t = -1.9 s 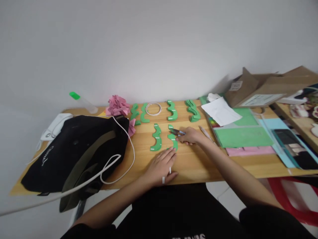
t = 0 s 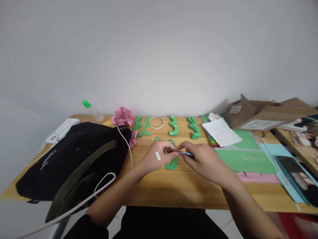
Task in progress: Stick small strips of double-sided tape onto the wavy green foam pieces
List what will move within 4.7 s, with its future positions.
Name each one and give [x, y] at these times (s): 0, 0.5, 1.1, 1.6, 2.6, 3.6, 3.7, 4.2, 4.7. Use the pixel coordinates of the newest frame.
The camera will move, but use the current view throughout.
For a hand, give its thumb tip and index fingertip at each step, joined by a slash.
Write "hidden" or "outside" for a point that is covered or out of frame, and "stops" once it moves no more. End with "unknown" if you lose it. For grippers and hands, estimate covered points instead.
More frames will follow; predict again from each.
blue-handled thread snips: [183, 153] [184, 147] [185, 144] [183, 144] [180, 142] [180, 142] [181, 142] [182, 155] [187, 148]
small white tape strip: [180, 153] [178, 147] [176, 132] [177, 133] [175, 133] [174, 134] [171, 134] [172, 150] [171, 147]
small white tape strip: hidden hidden hidden hidden hidden hidden [169, 132] [169, 128] [161, 134]
left hand: [178, 154]/[177, 155] [180, 150]/[176, 152] [176, 134]/[175, 136] [178, 136]/[177, 136] [175, 137]/[175, 138] [175, 136]/[173, 138] [172, 134]/[168, 137] [172, 146]/[171, 129] [164, 148]/[162, 136]
right hand: [183, 154]/[178, 151] [182, 149]/[175, 140] [188, 143]/[178, 153] [186, 142]/[179, 153] [183, 142]/[178, 153] [185, 142]/[177, 153] [185, 143]/[178, 154] [180, 157]/[181, 160] [179, 149]/[175, 149]

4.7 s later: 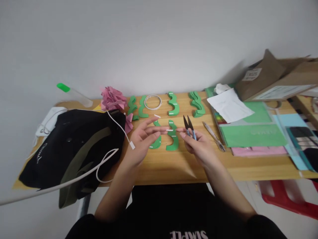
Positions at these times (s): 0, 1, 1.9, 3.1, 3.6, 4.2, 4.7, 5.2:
blue-handled thread snips: [190, 129] [188, 141] [176, 144] [174, 146] [177, 145] [186, 143] [188, 138] [189, 136]
small white tape strip: [170, 130] [178, 144] [169, 149] stops
small white tape strip: [158, 116] hidden hidden hidden hidden [174, 148] [172, 142] [165, 128]
left hand: [162, 132]/[159, 118] [166, 173]/[173, 163] [169, 173]/[171, 159] [169, 174]/[171, 158] [171, 175]/[170, 159] [167, 163]/[176, 147] [169, 158]/[172, 144] [172, 146]/[166, 129]
right hand: [180, 131]/[176, 131] [180, 143]/[184, 148] [172, 148]/[172, 152] [172, 148]/[172, 152] [173, 149]/[180, 153] [178, 148]/[176, 152] [181, 141]/[182, 146] [183, 137]/[180, 141]

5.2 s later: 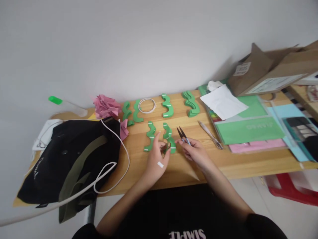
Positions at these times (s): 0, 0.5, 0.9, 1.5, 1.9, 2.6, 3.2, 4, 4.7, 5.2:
blue-handled thread snips: [184, 137] [186, 137] [186, 128] [173, 100] [173, 101] [139, 116] [146, 121] [160, 130] [153, 117] [149, 114]
wavy green foam piece: [168, 137] [180, 149] [176, 131] [167, 105] stops
wavy green foam piece: [137, 112] [137, 112] [137, 112] [137, 112] [137, 112] [136, 113] [140, 118] [149, 130] [148, 136] [146, 136]
roll of white double-sided tape: [147, 106] [147, 106] [147, 106] [147, 106] [147, 106] [147, 106] [147, 106] [144, 115] [144, 108] [144, 108]
small white tape strip: [160, 131] [171, 134] [162, 123] hidden hidden hidden hidden hidden hidden hidden
left hand: [168, 149]/[161, 132] [179, 159]/[171, 134] [171, 144]/[162, 124] [142, 129]/[131, 117] [145, 131]/[136, 120] [125, 131]/[116, 122] [121, 134]/[111, 128] [141, 132]/[135, 126] [145, 142]/[135, 135] [142, 143]/[133, 136]
right hand: [177, 140]/[176, 143] [180, 141]/[186, 149] [176, 135]/[183, 139] [167, 103]/[168, 103] [169, 106]/[171, 106] [140, 123]/[140, 117] unknown

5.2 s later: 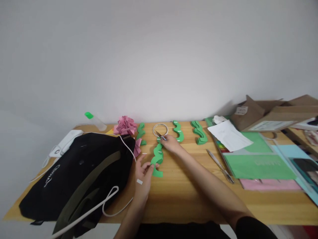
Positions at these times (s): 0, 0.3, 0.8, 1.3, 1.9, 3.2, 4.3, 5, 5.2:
blue-handled thread snips: [161, 136] [163, 136] [164, 132] [154, 133] [183, 153] [188, 154] [192, 157] [192, 156] [190, 155]
wavy green foam piece: [158, 157] [162, 157] [163, 168] [155, 168] [175, 158] [181, 157] [179, 165] [182, 167] [182, 167]
small white tape strip: hidden hidden [158, 161] [145, 160] [161, 150] [169, 149] hidden [179, 160] [181, 159]
left hand: [155, 163]/[145, 156] [161, 164]/[157, 153] [161, 176]/[158, 163] [152, 176]/[144, 163] [170, 165]/[161, 150] [178, 169]/[170, 151] [175, 172]/[178, 158] [180, 178]/[180, 161] [180, 177]/[181, 161]
right hand: [157, 141]/[158, 138] [159, 139]/[160, 138] [163, 137]/[162, 135] [152, 136]/[153, 133] [175, 158]/[183, 164] [183, 161]/[189, 166] [185, 158]/[186, 163] [184, 160]/[183, 160] [182, 158]/[181, 160]

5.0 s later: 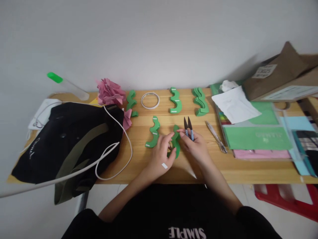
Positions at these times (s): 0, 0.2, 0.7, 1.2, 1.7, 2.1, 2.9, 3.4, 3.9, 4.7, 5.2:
blue-handled thread snips: [189, 129] [186, 128] [188, 128] [190, 127] [192, 133] [183, 134] [186, 133] [198, 127] [191, 123] stops
wavy green foam piece: [175, 141] [175, 141] [175, 142] [175, 140] [176, 141] [173, 143] [172, 140] [174, 136] [175, 131] stops
small white tape strip: [173, 133] [176, 132] [175, 133] [175, 133] hidden hidden hidden [187, 128] [181, 124] [182, 126] [180, 130]
left hand: [173, 149]/[175, 134] [173, 149]/[176, 133] [172, 149]/[176, 133] [172, 148]/[175, 133] [170, 146]/[173, 134] [165, 145]/[165, 133] [168, 153]/[178, 146] [174, 152]/[177, 147] [176, 148]/[178, 143] stops
right hand: [179, 133]/[177, 132] [176, 132]/[175, 132] [176, 133]/[176, 132] [178, 131]/[180, 135] [180, 141]/[189, 127] [179, 144]/[189, 128] [180, 141]/[193, 124] [188, 130]/[191, 130] [181, 126]/[185, 127] [183, 125]/[186, 129] [181, 127]/[186, 133]

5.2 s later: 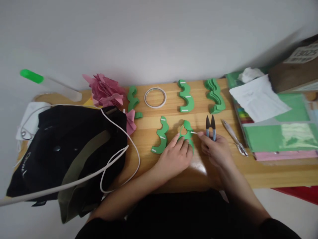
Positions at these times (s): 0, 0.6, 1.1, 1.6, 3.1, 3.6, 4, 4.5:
blue-handled thread snips: [211, 128] [206, 129] [205, 129] [204, 129] [190, 144] [191, 146] [203, 138] [216, 139]
left hand: [189, 151]/[190, 145] [189, 151]/[190, 146] [189, 151]/[190, 146] [189, 151]/[190, 146] [188, 151]/[189, 147] [187, 151]/[189, 147] [188, 149]/[190, 145] [196, 155]/[201, 145]
right hand: [196, 132]/[202, 137] [192, 133]/[194, 137] [193, 133]/[193, 138] [195, 133]/[198, 142] [193, 146]/[188, 136] [196, 148]/[191, 135] [200, 140]/[193, 134] [206, 142]/[200, 143]

